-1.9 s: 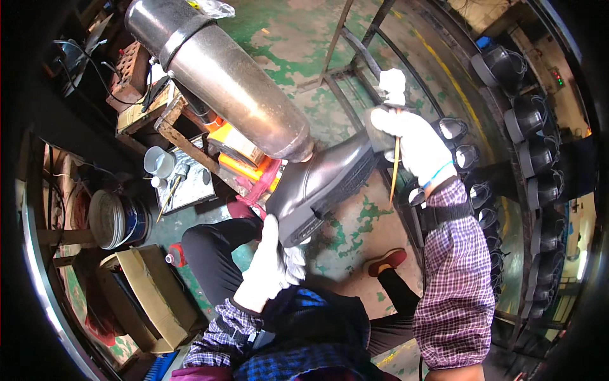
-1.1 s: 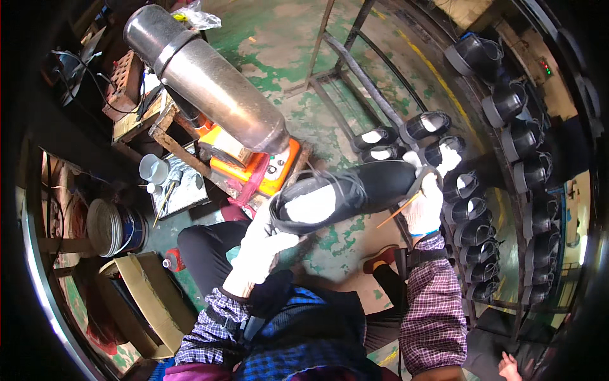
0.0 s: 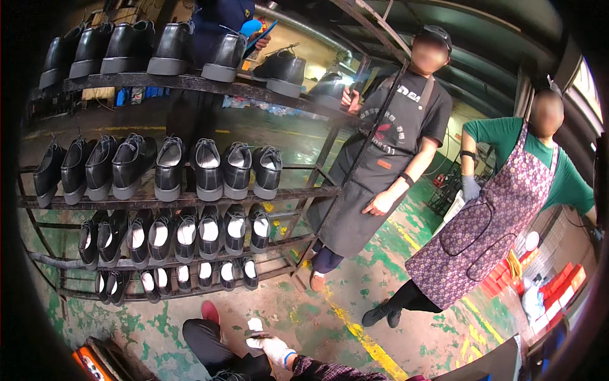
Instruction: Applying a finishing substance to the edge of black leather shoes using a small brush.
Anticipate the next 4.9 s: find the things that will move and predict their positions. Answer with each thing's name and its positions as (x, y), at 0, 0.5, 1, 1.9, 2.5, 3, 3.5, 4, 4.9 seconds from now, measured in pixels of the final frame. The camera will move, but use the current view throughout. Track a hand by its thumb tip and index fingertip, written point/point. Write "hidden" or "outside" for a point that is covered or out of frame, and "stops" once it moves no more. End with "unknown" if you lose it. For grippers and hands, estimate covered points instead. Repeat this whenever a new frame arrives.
black leather lace-up shoe: (238, 371) (240, 379) (245, 378) outside (239, 375) (248, 365) (244, 369) (237, 376) (234, 359)
thin wooden brush bunched with white cloth and dark pad: (256, 335) (260, 333) (283, 346) (240, 367) (259, 304) (264, 324) (249, 312) (263, 303) (235, 306)
left hand: outside outside outside outside outside outside/(220, 377) outside outside/(213, 365) outside/(208, 356)
right hand: (248, 340)/(248, 339) (253, 336)/(250, 337) (276, 358)/(269, 349) (245, 377)/(251, 370) (256, 321)/(258, 321) (258, 322)/(256, 318) (249, 313)/(237, 318) (267, 293)/(258, 293) (233, 307)/(220, 308)

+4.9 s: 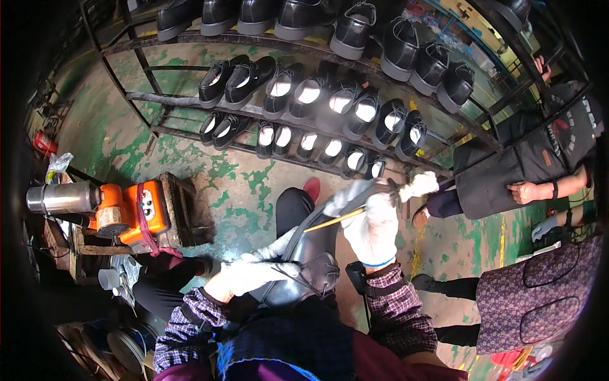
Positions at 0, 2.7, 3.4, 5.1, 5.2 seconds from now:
black leather lace-up shoe: (312, 248) (529, 34) hidden hidden hidden
black leather lace-up shoe: hidden (545, 65) (568, 100) (205, 242) (194, 228)
thin wooden brush bunched with white cloth and dark pad: (381, 200) (557, 68) (553, 139) (257, 182) (245, 167)
right hand: (380, 200)/(361, 193) (558, 67)/(562, 68) (553, 130)/(555, 131) (251, 178)/(245, 174) (238, 176)/(233, 164)

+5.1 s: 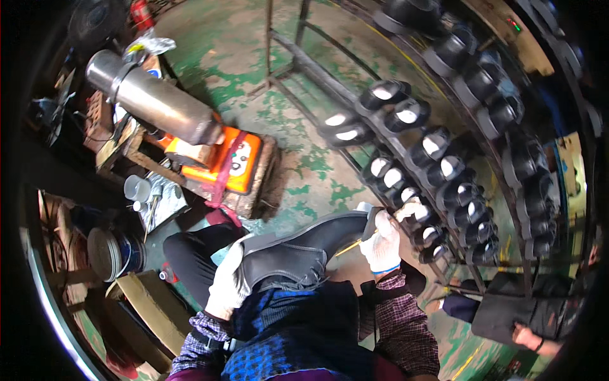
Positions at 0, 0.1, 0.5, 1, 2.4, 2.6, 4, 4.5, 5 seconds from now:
black leather lace-up shoe: (303, 252) (296, 230) (281, 178) (250, 195) (270, 189) (267, 173) (317, 279) (315, 298) (345, 239)
thin wooden brush bunched with white cloth and dark pad: (379, 225) (375, 203) (354, 136) (311, 146) (329, 134) (304, 96) (426, 248) (434, 227) (433, 284)
left hand: (241, 244)/(265, 238) (231, 225)/(254, 218) (217, 182)/(233, 169) (192, 211)/(224, 210) (236, 222)/(253, 230) (255, 222)/(270, 225) (281, 308)/(295, 270) (273, 330)/(287, 288) (325, 252)/(341, 243)
right hand: (378, 219)/(371, 209) (362, 206)/(365, 191) (353, 125)/(335, 122) (302, 146)/(291, 141) (315, 128)/(308, 127) (298, 87)/(293, 88) (449, 233)/(428, 235) (422, 218)/(427, 207) (417, 289)/(420, 273)

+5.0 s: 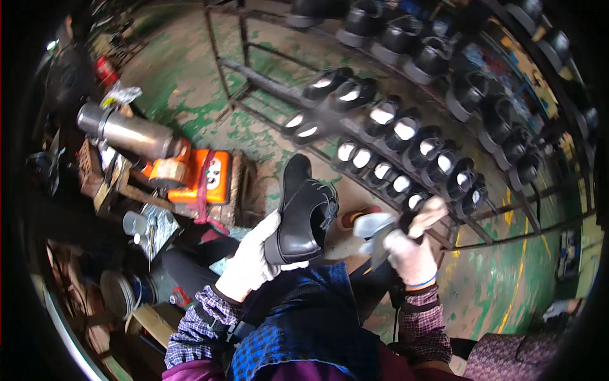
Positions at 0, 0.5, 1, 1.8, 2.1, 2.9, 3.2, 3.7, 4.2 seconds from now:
black leather lace-up shoe: (301, 211) (430, 245) hidden (598, 163) hidden hidden hidden hidden hidden
thin wooden brush bunched with white cloth and dark pad: (400, 233) (442, 285) hidden hidden (538, 239) (395, 257) (396, 257) (393, 255) (390, 264)
left hand: (276, 222)/(297, 215) (380, 239)/(384, 244) unknown
right hand: (384, 243)/(382, 226) (424, 283)/(436, 264) unknown

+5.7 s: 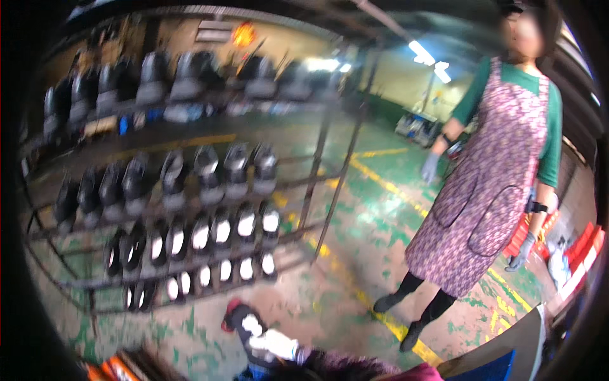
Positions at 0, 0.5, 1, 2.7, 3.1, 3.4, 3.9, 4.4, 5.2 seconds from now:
black leather lace-up shoe: outside outside outside outside hidden hidden (138, 333) (164, 378) (140, 373)
thin wooden brush bunched with white cloth and dark pad: (255, 333) (269, 334) (262, 313) hidden hidden hidden (160, 374) outside (128, 315)
right hand: (251, 344)/(255, 351) (261, 335)/(263, 337) (251, 308)/(258, 314) unknown

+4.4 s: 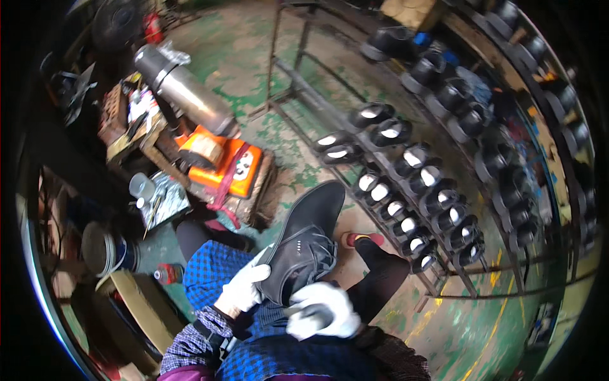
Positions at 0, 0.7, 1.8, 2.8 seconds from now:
black leather lace-up shoe: (303, 240) (273, 196) (277, 179) (256, 192)
thin wooden brush bunched with white cloth and dark pad: (309, 317) (336, 160) (352, 159) (317, 145)
left hand: (268, 269)/(284, 249) (227, 193)/(232, 192) (220, 179)/(244, 187) (219, 232)/(230, 232)
right hand: (303, 316)/(306, 293) (332, 169)/(324, 149) (346, 150)/(339, 149) (315, 134)/(303, 133)

